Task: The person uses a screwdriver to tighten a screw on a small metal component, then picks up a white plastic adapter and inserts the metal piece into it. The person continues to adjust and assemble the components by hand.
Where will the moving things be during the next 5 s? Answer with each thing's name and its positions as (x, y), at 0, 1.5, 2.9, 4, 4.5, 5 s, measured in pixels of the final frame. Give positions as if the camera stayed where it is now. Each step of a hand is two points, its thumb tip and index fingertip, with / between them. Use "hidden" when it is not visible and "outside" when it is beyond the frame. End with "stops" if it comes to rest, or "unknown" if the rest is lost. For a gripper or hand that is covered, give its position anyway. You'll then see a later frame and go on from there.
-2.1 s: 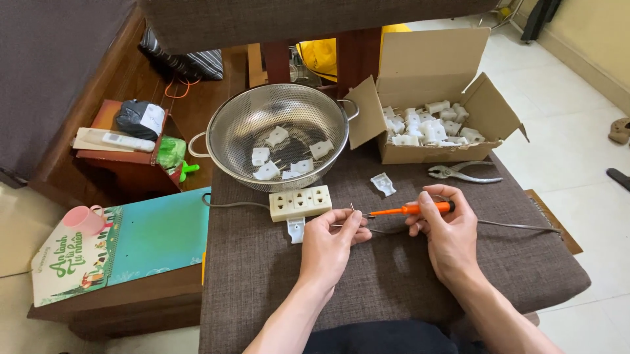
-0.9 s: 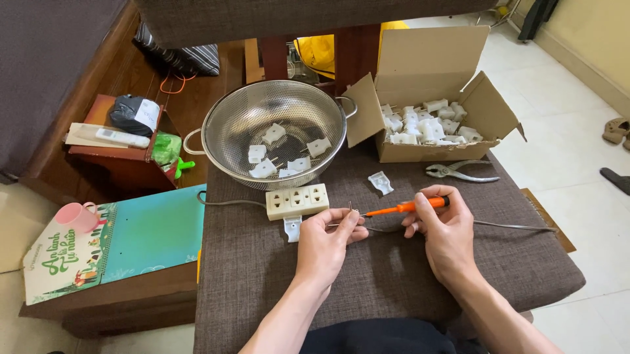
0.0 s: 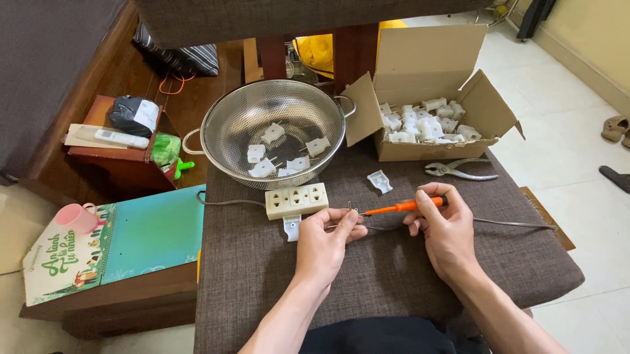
right hand: (420, 194)/(422, 192) (415, 190)/(419, 197) (416, 196)/(423, 203) (415, 191)/(418, 211) (418, 189)/(421, 207) (418, 191)/(419, 203)

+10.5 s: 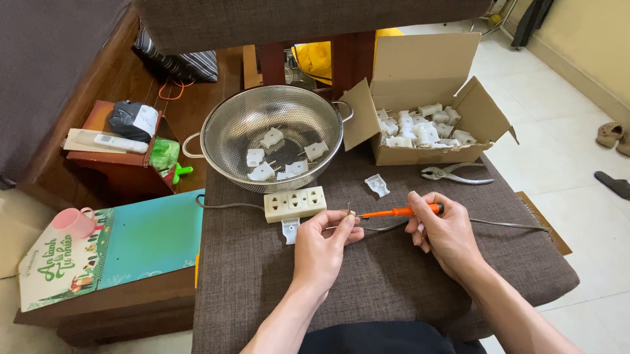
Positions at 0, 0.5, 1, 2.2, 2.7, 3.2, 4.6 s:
orange screwdriver: (402, 212) (402, 211) (402, 212) (402, 212) (402, 212) (402, 212) (385, 201)
right hand: (411, 194)/(417, 214) (411, 194)/(417, 213) (411, 194)/(417, 214) (412, 193)/(415, 213) (411, 193)/(418, 213) (412, 192)/(416, 214) (392, 213)/(391, 202)

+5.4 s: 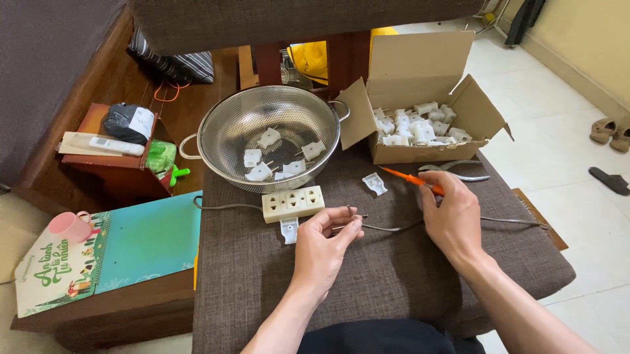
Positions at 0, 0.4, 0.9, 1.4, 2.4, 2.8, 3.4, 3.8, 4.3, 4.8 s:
gray electrical cord: (482, 218) (473, 217) (462, 231) stops
left hand: (361, 221)/(360, 213) (353, 217)/(344, 201) (359, 224)/(350, 199) (360, 217)/(358, 215) (365, 220)/(362, 216) (364, 219)/(361, 216) (363, 219)/(358, 212) (362, 223)/(355, 202) (362, 220)/(359, 205) (361, 219)/(361, 215)
right hand: (424, 188)/(420, 178) (404, 200)/(402, 186) (370, 236)/(363, 236) (368, 227)/(364, 230) (365, 231)/(368, 242) (366, 232)/(368, 237) (364, 230)/(366, 236) stops

